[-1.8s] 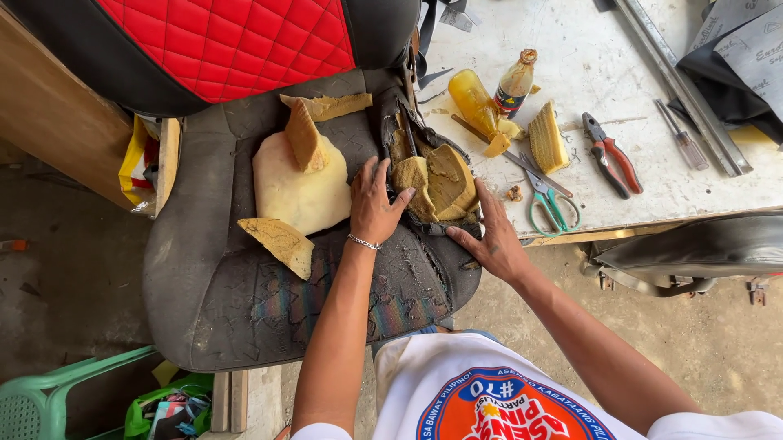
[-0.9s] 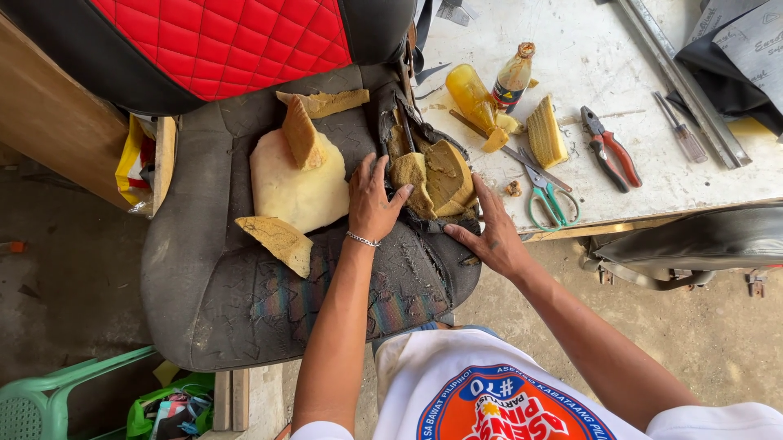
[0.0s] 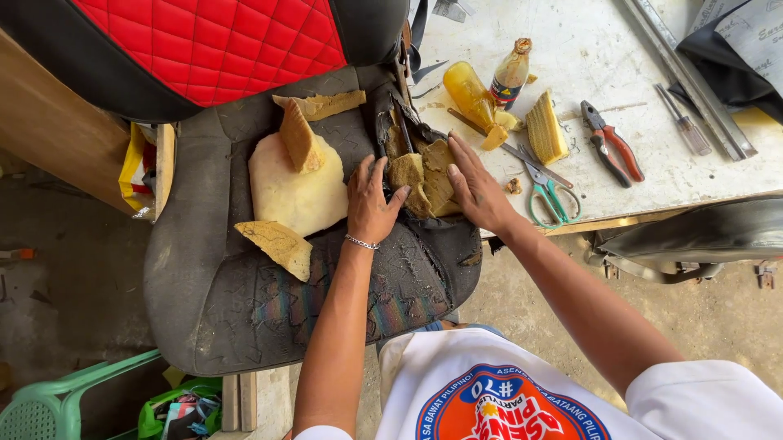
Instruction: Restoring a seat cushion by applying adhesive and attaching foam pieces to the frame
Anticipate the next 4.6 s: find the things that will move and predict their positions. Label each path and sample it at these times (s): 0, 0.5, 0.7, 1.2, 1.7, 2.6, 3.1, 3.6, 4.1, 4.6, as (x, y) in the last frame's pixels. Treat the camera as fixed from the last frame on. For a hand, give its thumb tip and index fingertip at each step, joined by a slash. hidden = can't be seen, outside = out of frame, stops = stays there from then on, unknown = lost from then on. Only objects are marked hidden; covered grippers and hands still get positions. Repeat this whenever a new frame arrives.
left hand: (408, 184)/(386, 157) (406, 186)/(409, 155) (408, 187)/(406, 159) (409, 189)/(403, 160) (420, 191)/(406, 161) (425, 194)/(407, 164) (421, 188)/(414, 171) (443, 236)/(433, 239) (445, 229)/(440, 230) (429, 204)/(429, 215)
right hand: (450, 169)/(449, 135) (440, 173)/(442, 141) (439, 176)/(440, 143) (433, 179)/(436, 143) (437, 177)/(437, 141) (441, 177)/(437, 142) (452, 170)/(437, 143) stops

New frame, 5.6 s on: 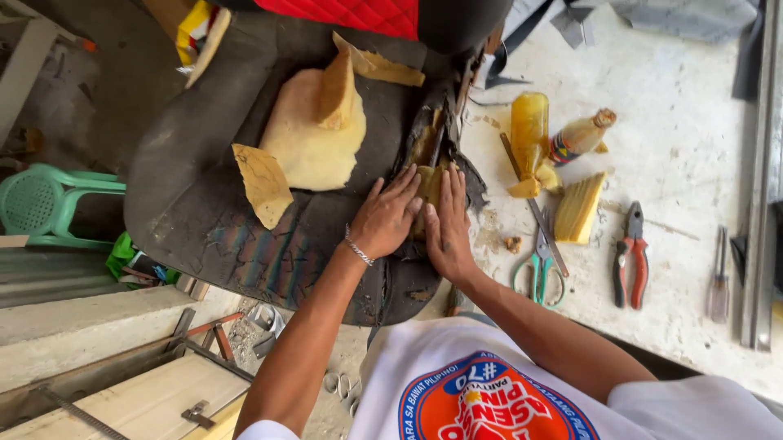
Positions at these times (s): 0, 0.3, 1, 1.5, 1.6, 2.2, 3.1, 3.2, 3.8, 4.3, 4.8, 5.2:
yellow foam wedge: (336, 90) (336, 90) (336, 90) (336, 90) (336, 90) (336, 90) (408, 135) (435, 114) (429, 130) (423, 168) (370, 197) (358, 214)
left hand: (421, 201)/(420, 176) (428, 218)/(431, 182) (460, 212)/(423, 162) (448, 206)/(428, 162) (410, 172)/(382, 138) (226, 7)/outside (402, 170)/(394, 118) (391, 152)/(388, 109) (395, 173)/(374, 147) (409, 194)/(386, 161) (320, 203)/(299, 153) (326, 201)/(323, 177)
right hand: (428, 207)/(443, 171) (429, 211)/(444, 174) (470, 179)/(470, 174) (465, 176)/(462, 166) (484, 177)/(487, 176) (384, 209)/(335, 232) (418, 148)/(430, 72) (456, 99)/(440, 85) (462, 139)/(471, 121) (437, 192)/(463, 125) (391, 230)/(410, 188) (346, 262)/(336, 300)

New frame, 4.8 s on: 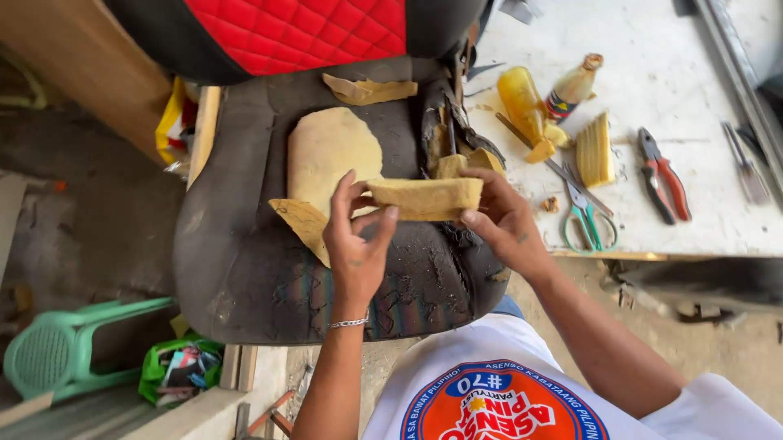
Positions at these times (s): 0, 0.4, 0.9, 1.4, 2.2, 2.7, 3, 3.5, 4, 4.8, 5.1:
yellow foam wedge: (423, 198) (409, 223) (387, 265) (412, 274) (419, 272) (426, 274) (428, 271) (407, 287) (407, 275) (423, 283) (419, 285)
hacksaw blade: (554, 166) (554, 166) (549, 158) (550, 158) (532, 316) (457, 283) (449, 279) (450, 271) (476, 269) (474, 289) (471, 295)
left hand: (395, 210)/(355, 175) (386, 215)/(370, 198) (395, 246)/(405, 207) (430, 252)/(425, 211) (427, 287)/(419, 245) (434, 274)/(425, 242) (435, 272)/(421, 244) (381, 244)/(384, 217) (410, 266)/(397, 215) (427, 302)/(416, 267) (413, 306)/(412, 267)
right hand: (464, 214)/(464, 172) (428, 264)/(428, 307) (561, 183)/(568, 183) (565, 172)/(570, 176) (547, 349)/(529, 296) (495, 350)/(484, 304) (491, 342)/(476, 305) (499, 342)/(480, 296) (516, 339)/(502, 294) (526, 373)/(509, 327) (515, 382)/(503, 332)

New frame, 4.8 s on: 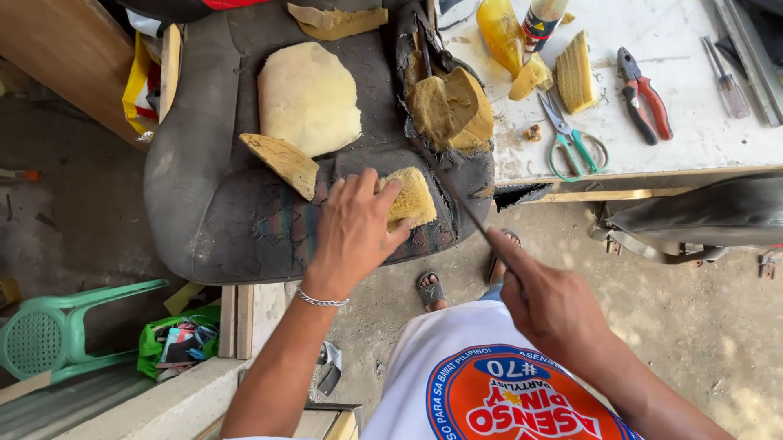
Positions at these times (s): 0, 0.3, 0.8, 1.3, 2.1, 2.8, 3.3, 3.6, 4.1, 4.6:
yellow foam wedge: (404, 200) (400, 203) (402, 181) (407, 214) (385, 179) (398, 194) (397, 194) (396, 192) stops
hacksaw blade: (455, 196) (453, 205) (483, 187) (505, 179) (448, 196) (418, 209) (409, 198) (376, 157) (372, 161) (549, 151)
left hand: (410, 222)/(396, 187) (396, 227)/(391, 187) (421, 175)/(379, 164) (386, 226)/(407, 224) (378, 199)/(387, 158) (401, 199)/(390, 191) (402, 200)/(393, 202) (401, 206)/(395, 199) (400, 205)/(395, 197) (404, 216)/(382, 190)
right hand: (512, 278)/(492, 234) (502, 289)/(488, 242) (520, 270)/(513, 225) (546, 265)/(535, 215) (508, 273)/(485, 231) (470, 300)/(452, 252) (459, 279)/(440, 236) (428, 229)/(406, 190) (428, 227)/(404, 188) (562, 183)/(559, 176)

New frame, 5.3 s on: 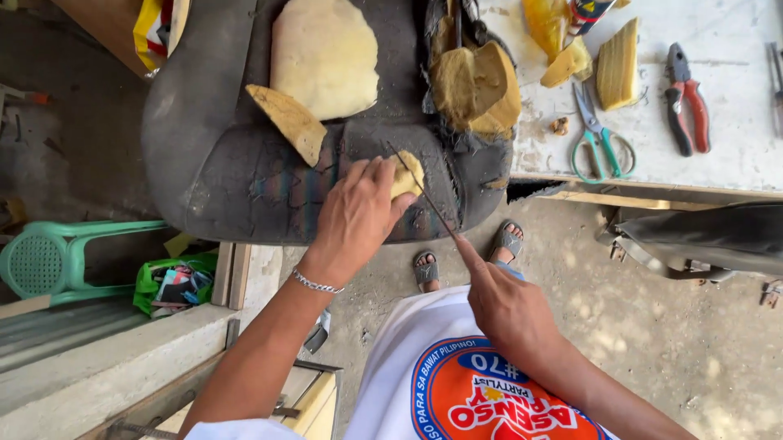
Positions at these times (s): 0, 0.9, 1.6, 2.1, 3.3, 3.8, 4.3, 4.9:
yellow foam wedge: (403, 175) (404, 175) (409, 178) (405, 183) (384, 136) (474, 83) (501, 54) (521, 40)
hacksaw blade: (426, 196) (412, 194) (398, 169) (415, 202) (587, 124) (591, 112) stops
teal-handled scissors: (596, 137) (596, 137) (596, 137) (596, 137) (596, 137) (589, 142) (633, 96) (612, 33)
left hand: (412, 200)/(393, 177) (408, 198)/(396, 175) (407, 200)/(393, 179) (404, 199)/(389, 177) (409, 144)/(375, 105) (524, 90)/(486, 52) (530, 67)/outside (561, 41)/outside
right hand: (477, 283)/(460, 241) (463, 263)/(443, 223) (435, 230)/(417, 194) (468, 274)/(446, 233) (589, 159)/(583, 150) (590, 169)/(606, 140) (626, 144)/(655, 98) (606, 90)/(647, 35)

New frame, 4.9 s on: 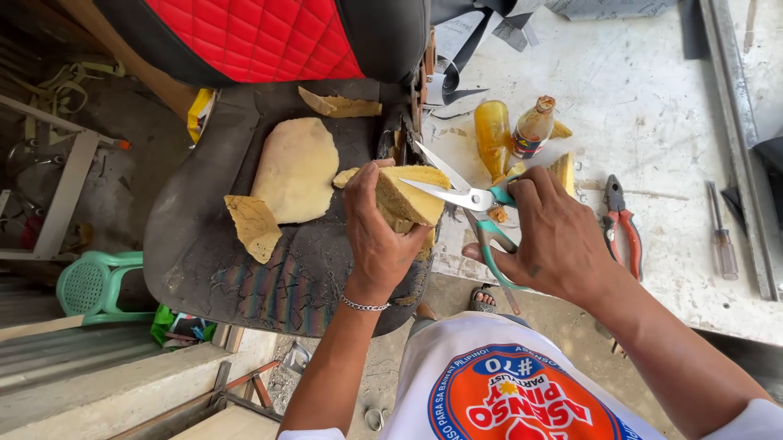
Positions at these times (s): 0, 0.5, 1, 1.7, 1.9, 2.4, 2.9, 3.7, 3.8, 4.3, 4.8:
yellow foam wedge: (412, 196) (418, 186) (419, 186) (409, 185) (413, 194) (306, 262) (289, 265) stops
teal-handled scissors: (477, 202) (490, 198) (489, 194) (554, 214) (561, 248) (574, 253) stops
glass bottle of amber adhesive: (493, 137) (493, 137) (493, 137) (493, 137) (493, 137) (493, 137) (493, 137) (333, 190) (340, 197) (297, 180) (266, 124)
small foam stopper: (515, 172) (515, 172) (515, 172) (515, 172) (515, 172) (515, 172) (477, 198) (363, 274) (354, 294) (379, 274) (463, 233)
small glue-stained foam scrap: (498, 192) (498, 192) (498, 192) (498, 192) (498, 192) (498, 192) hidden hidden hidden (353, 335) (438, 280)
left hand: (434, 204)/(375, 164) (438, 204)/(384, 155) (433, 208)/(386, 149) (415, 200)/(411, 143) (420, 208)/(420, 154) (318, 286)/(307, 246) (323, 284)/(299, 259) (284, 217)/(317, 195) (284, 235)/(317, 208) (245, 255)/(248, 213) (185, 197)/(275, 154)
right hand: (467, 248)/(513, 202) (498, 229)/(522, 202) (488, 229)/(523, 198) (553, 246)/(580, 228) (568, 267)/(582, 246) (553, 183)/(559, 178) (486, 170)/(516, 140) (321, 271)/(340, 228) (308, 293)/(361, 264) (375, 291)/(377, 270) (459, 246)/(463, 232)

